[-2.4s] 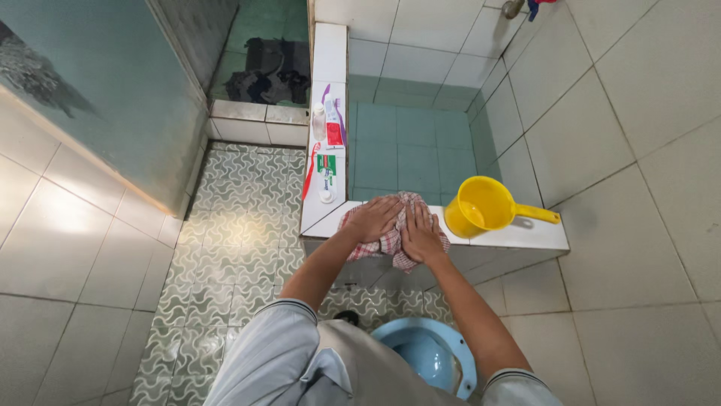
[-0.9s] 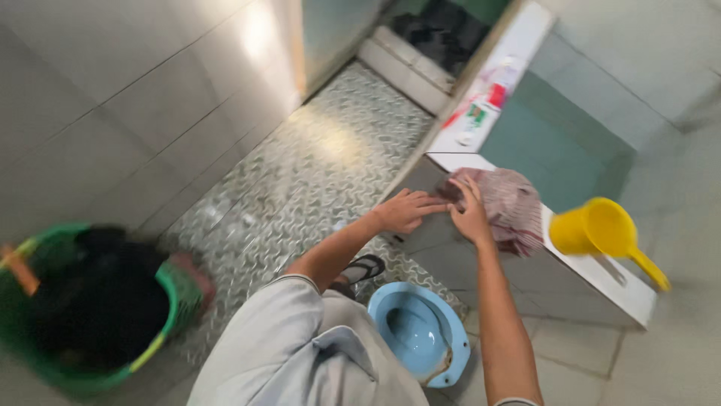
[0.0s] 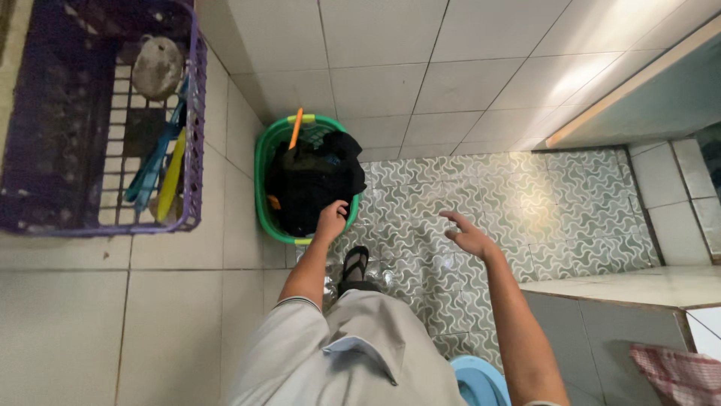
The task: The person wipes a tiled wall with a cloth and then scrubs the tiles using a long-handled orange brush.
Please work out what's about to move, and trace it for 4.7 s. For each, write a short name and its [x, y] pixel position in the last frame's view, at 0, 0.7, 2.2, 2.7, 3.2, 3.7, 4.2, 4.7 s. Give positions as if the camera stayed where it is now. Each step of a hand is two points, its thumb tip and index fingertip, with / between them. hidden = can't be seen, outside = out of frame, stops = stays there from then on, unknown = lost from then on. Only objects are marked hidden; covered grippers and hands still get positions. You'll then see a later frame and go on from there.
long-handled orange scrub brush: [295, 133] [288, 133] [312, 142] [396, 140] [531, 144] [583, 113] outside [582, 49]
left hand: [339, 214]/[346, 202] [307, 155]/[297, 136] [348, 141]/[345, 134] [416, 162]/[419, 150] [517, 190]/[525, 179] [564, 152]/[554, 125] [662, 35]/[670, 24] [578, 80]/[572, 82]
right hand: [448, 234]/[441, 214] [357, 154]/[345, 136] [343, 145]/[337, 129] [443, 167]/[451, 167] [512, 219]/[508, 212] [554, 179]/[548, 178] [612, 66]/[615, 57] [558, 122]/[548, 130]

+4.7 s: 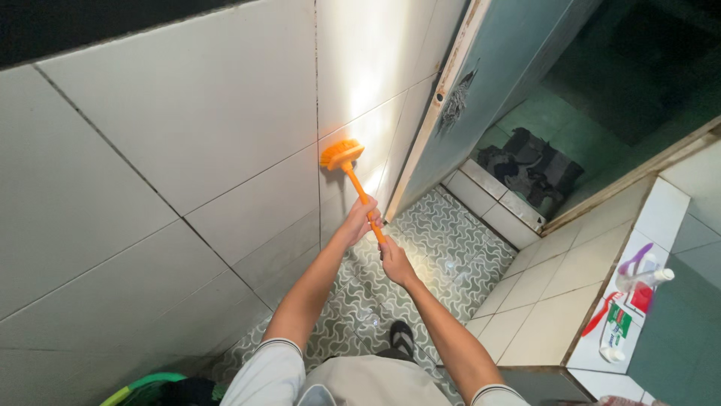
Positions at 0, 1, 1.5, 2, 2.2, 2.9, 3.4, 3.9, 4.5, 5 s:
long-handled orange scrub brush: [358, 188] [388, 122] [378, 176] [368, 142] [350, 179] [222, 253] [35, 307] [116, 275] [318, 159] [386, 141]
left hand: [375, 201]/[372, 203] [405, 118]/[401, 136] [390, 171]/[391, 185] [380, 152]/[378, 146] [364, 189]/[364, 184] [225, 247]/[236, 250] [34, 297]/[61, 293] [109, 267]/[129, 264] [312, 148]/[320, 146] [396, 143]/[393, 149]
right hand: [383, 240]/[381, 247] [420, 173]/[419, 184] [415, 222]/[418, 235] [392, 209]/[387, 221] [375, 245]/[371, 256] [289, 297]/[287, 308] [145, 333]/[152, 339] [201, 272]/[210, 275] [391, 175]/[395, 180] [404, 197]/[399, 214]

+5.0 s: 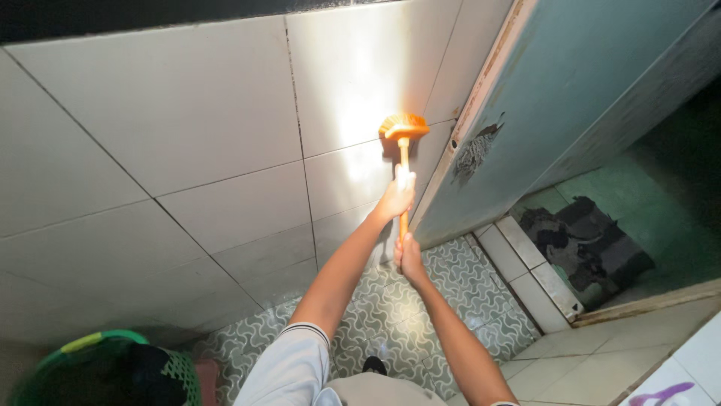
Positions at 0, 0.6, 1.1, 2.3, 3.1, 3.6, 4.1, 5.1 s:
long-handled orange scrub brush: [404, 171] [320, 210] [46, 206] [277, 175] [335, 209] [301, 187] [230, 243] [263, 370]
left hand: [414, 176]/[410, 181] [329, 211]/[326, 206] [45, 208]/[71, 205] [265, 168]/[291, 171] [337, 204]/[343, 215] [303, 190]/[312, 204] [225, 241]/[239, 252] [267, 352]/[271, 360]
right hand: [409, 232]/[400, 247] [345, 264]/[343, 277] [141, 263]/[148, 259] [341, 221]/[347, 226] [359, 257]/[357, 275] [338, 258]/[336, 276] [263, 304]/[264, 320] outside

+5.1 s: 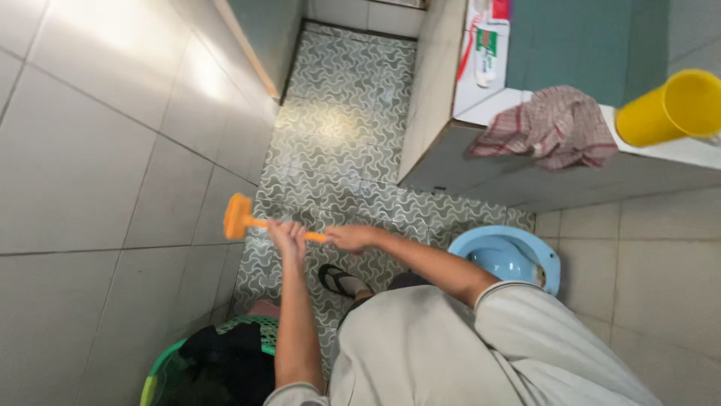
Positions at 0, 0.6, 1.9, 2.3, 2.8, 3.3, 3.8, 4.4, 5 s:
long-handled orange scrub brush: [279, 227] [507, 150] [494, 140] [482, 146] [464, 150] [516, 157] outside outside outside
left hand: [269, 216]/[278, 219] [498, 165]/[510, 141] [502, 167]/[493, 163] [493, 165]/[485, 165] [481, 162]/[473, 162] [542, 166]/[525, 174] outside outside outside
right hand: [330, 240]/[333, 242] [537, 200]/[538, 184] [507, 191]/[529, 152] [482, 195]/[507, 159] [457, 205]/[477, 169] [529, 219]/[542, 188] outside outside outside

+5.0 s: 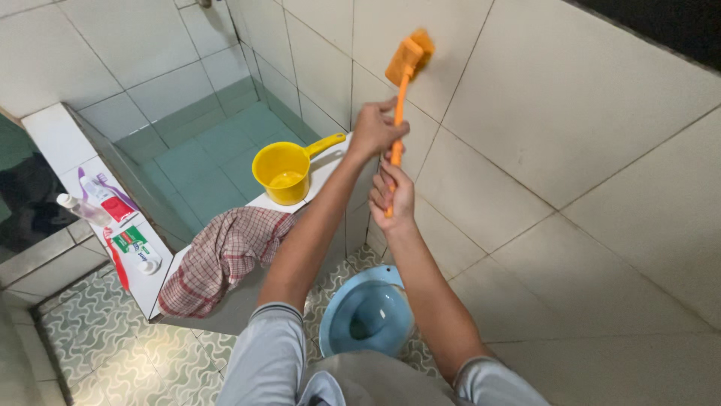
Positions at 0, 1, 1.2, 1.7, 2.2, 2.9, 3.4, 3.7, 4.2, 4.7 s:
long-handled orange scrub brush: [399, 115] [415, 126] [440, 106] [447, 113] [445, 118] [439, 149] [428, 159] [415, 161] [413, 166] [420, 163]
left hand: [406, 128]/[396, 100] [416, 145]/[416, 111] [434, 136]/[439, 97] [439, 147]/[443, 109] [442, 146]/[444, 107] [439, 175]/[435, 139] [428, 181]/[423, 149] [418, 179]/[411, 151] [416, 182]/[409, 155] [422, 177]/[418, 148]
right hand: [387, 164]/[389, 157] [388, 181]/[386, 181] [401, 176]/[398, 170] [403, 190]/[402, 193] [407, 193]/[405, 195] [409, 216]/[406, 220] [404, 220]/[404, 225] [393, 217]/[397, 229] [389, 221]/[392, 230] [392, 214]/[393, 226]

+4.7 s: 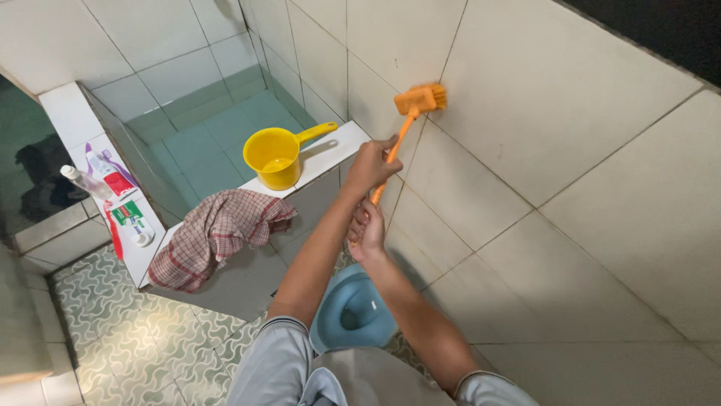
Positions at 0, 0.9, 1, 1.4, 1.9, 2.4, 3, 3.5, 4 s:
long-handled orange scrub brush: [394, 150] [416, 153] [415, 136] [410, 162] [410, 164] [410, 157] [391, 151] [390, 164] [409, 172]
left hand: [396, 164]/[394, 135] [420, 169]/[416, 138] [417, 159]/[413, 127] [412, 185]/[412, 150] [414, 180]/[412, 148] [416, 162]/[408, 137] [394, 160]/[390, 134] [395, 172]/[393, 143] [411, 184]/[415, 154]
right hand: [365, 199]/[366, 211] [392, 213]/[391, 215] [387, 202]/[388, 211] [382, 220]/[384, 231] [386, 220]/[384, 225] [409, 202]/[405, 214] [377, 198]/[377, 207] [367, 211]/[368, 217] [375, 218]/[376, 221]

